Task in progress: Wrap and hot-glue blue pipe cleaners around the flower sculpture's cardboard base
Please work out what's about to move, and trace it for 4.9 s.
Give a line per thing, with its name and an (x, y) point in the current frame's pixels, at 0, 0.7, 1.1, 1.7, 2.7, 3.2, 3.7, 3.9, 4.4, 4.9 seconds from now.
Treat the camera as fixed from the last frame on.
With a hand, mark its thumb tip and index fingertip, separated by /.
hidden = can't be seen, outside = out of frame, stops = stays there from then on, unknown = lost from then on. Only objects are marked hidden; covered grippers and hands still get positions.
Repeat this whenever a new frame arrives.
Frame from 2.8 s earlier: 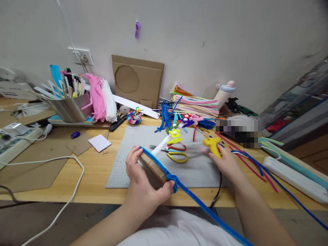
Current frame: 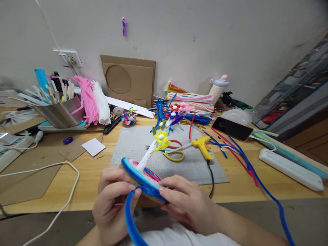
flower sculpture on round cardboard base: (143, 164) (143, 164) (144, 162) (148, 164) (152, 160) (150, 160) (151, 160) (152, 160) (151, 161) (147, 158)
long blue pipe cleaner: (131, 222) (145, 221) (182, 211) (202, 204) (222, 191) (212, 201) (217, 200) (218, 200) (218, 199) (217, 197)
left hand: (134, 184)/(134, 190) (135, 176)/(133, 181) (136, 174)/(136, 177) (142, 175)/(143, 178) (142, 179)/(144, 173) (141, 177)/(142, 175) (142, 178)/(144, 175) (143, 177)/(144, 176) (136, 183)/(141, 172) (145, 174)/(142, 161)
right hand: (166, 205)/(156, 193) (166, 206)/(157, 197) (165, 208)/(158, 189) (160, 209)/(146, 189) (162, 212)/(154, 197) (181, 200)/(181, 205) (184, 194)/(187, 201) (186, 187)/(179, 185) (162, 206)/(152, 199) (169, 197)/(165, 194)

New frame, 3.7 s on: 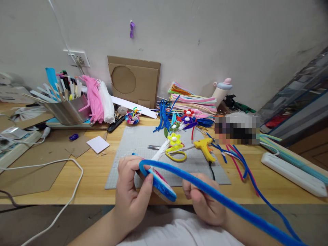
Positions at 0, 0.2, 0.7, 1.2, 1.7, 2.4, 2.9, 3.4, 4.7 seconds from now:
flower sculpture on round cardboard base: (156, 158) (157, 158) (156, 159) (152, 156) (149, 155) (148, 156) (144, 154) (144, 155) (148, 155)
long blue pipe cleaner: (220, 198) (221, 198) (221, 196) (220, 195) (216, 198) (214, 202) (204, 204) (209, 213) (206, 209)
left hand: (147, 174)/(149, 172) (148, 174)/(149, 172) (142, 178)/(147, 169) (149, 171)/(147, 158) (149, 168)/(144, 157) (149, 169)/(143, 157) (143, 165)/(139, 156) (148, 170)/(139, 156) (156, 190)/(139, 149)
right hand: (188, 191)/(190, 198) (190, 184)/(183, 182) (166, 202)/(157, 195) (173, 194)/(169, 190) (170, 184)/(167, 184) (170, 181)/(169, 186) (176, 183)/(173, 186) (171, 183)/(172, 190) (165, 188)/(160, 179)

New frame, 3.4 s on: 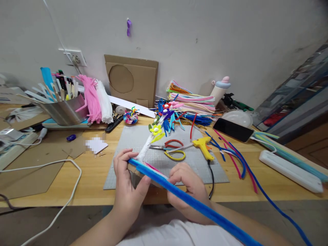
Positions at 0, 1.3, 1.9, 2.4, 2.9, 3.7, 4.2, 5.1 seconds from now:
left hand: (146, 170)/(137, 156) (154, 190)/(137, 149) (146, 219)/(142, 202) (136, 194)/(144, 191) (115, 179)/(124, 193) (115, 188)/(115, 200) (106, 204)/(116, 205) (115, 200)/(115, 204)
right hand: (169, 182)/(171, 189) (164, 187)/(158, 179) (166, 187)/(160, 178) (167, 188)/(161, 179) stops

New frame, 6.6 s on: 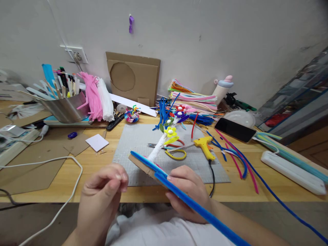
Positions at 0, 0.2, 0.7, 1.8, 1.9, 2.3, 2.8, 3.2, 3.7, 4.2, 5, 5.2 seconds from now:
yellow hot glue gun: (204, 145) (204, 145) (204, 145) (204, 145) (204, 145) (204, 145) (204, 145) (204, 145) (203, 144) (224, 137) (216, 162) (202, 169)
flower sculpture on round cardboard base: (153, 155) (156, 155) (150, 154) (150, 160) (150, 160) (149, 160) (148, 160) (149, 159) (148, 159) (149, 158) (150, 158) (153, 158)
long blue pipe cleaner: (202, 213) (206, 208) (195, 213) (181, 217) (183, 216) (188, 213) (186, 214) (194, 212) (198, 211) (198, 210) (204, 209) (208, 209)
left hand: (119, 182)/(118, 184) (87, 161)/(114, 175) (142, 179)/(129, 144) (150, 178)/(147, 163) (148, 178)/(146, 164) (149, 177)/(146, 164) (150, 176)/(140, 159) (152, 174)/(128, 151) (153, 173)/(129, 150) (152, 173)/(130, 150) (153, 172)/(130, 147) (155, 173)/(137, 148)
right hand: (170, 191)/(166, 182) (167, 195)/(165, 183) (167, 187)/(163, 182) (159, 183)/(157, 181) (158, 184)/(157, 181) (158, 184)/(157, 183) (159, 184)/(156, 183) (157, 187)/(154, 181) (198, 150)/(205, 143) (219, 145)/(225, 138) (204, 169)/(197, 163) (199, 179)/(192, 179)

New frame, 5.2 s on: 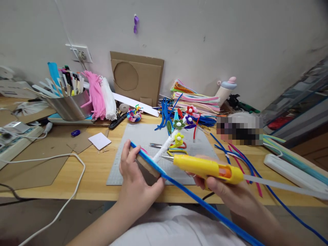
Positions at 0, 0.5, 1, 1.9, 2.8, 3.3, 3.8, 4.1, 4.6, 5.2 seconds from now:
yellow hot glue gun: (208, 169) (191, 176) (193, 178) (200, 183) (202, 182) (228, 179) (207, 150) (202, 149) (196, 148) (196, 148)
long blue pipe cleaner: (211, 210) (208, 210) (208, 211) (210, 213) (211, 215) (213, 212) (211, 212) (210, 213) (215, 210) (224, 204)
right hand: (203, 179)/(195, 180) (183, 187)/(191, 185) (184, 187)/(193, 188) (191, 192)/(200, 193) (190, 189)/(208, 194) (217, 187)/(214, 189) (207, 154)/(201, 150) (201, 151)/(196, 153) (184, 180)/(178, 169) (179, 185)/(170, 186)

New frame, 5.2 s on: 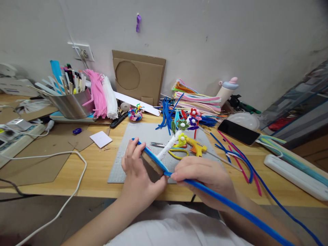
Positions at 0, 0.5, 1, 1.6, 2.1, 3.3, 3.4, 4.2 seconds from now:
flower sculpture on round cardboard base: (160, 156) (164, 155) (163, 162) (163, 164) (163, 164) (166, 164) stops
long blue pipe cleaner: (225, 202) (245, 177) (242, 165) (239, 161) (240, 154) (241, 151) (241, 151) (241, 136)
left hand: (160, 170)/(145, 145) (165, 170)/(152, 144) (166, 172)/(156, 145) (165, 173)/(157, 145) (174, 180)/(159, 146) (162, 165)/(161, 149) stops
right hand: (180, 183)/(172, 184) (177, 162)/(173, 163) (167, 154)/(165, 156) (161, 151)/(161, 153) (160, 151)/(159, 151) (159, 154)/(158, 155) (159, 155)/(159, 155) (159, 153)/(157, 153)

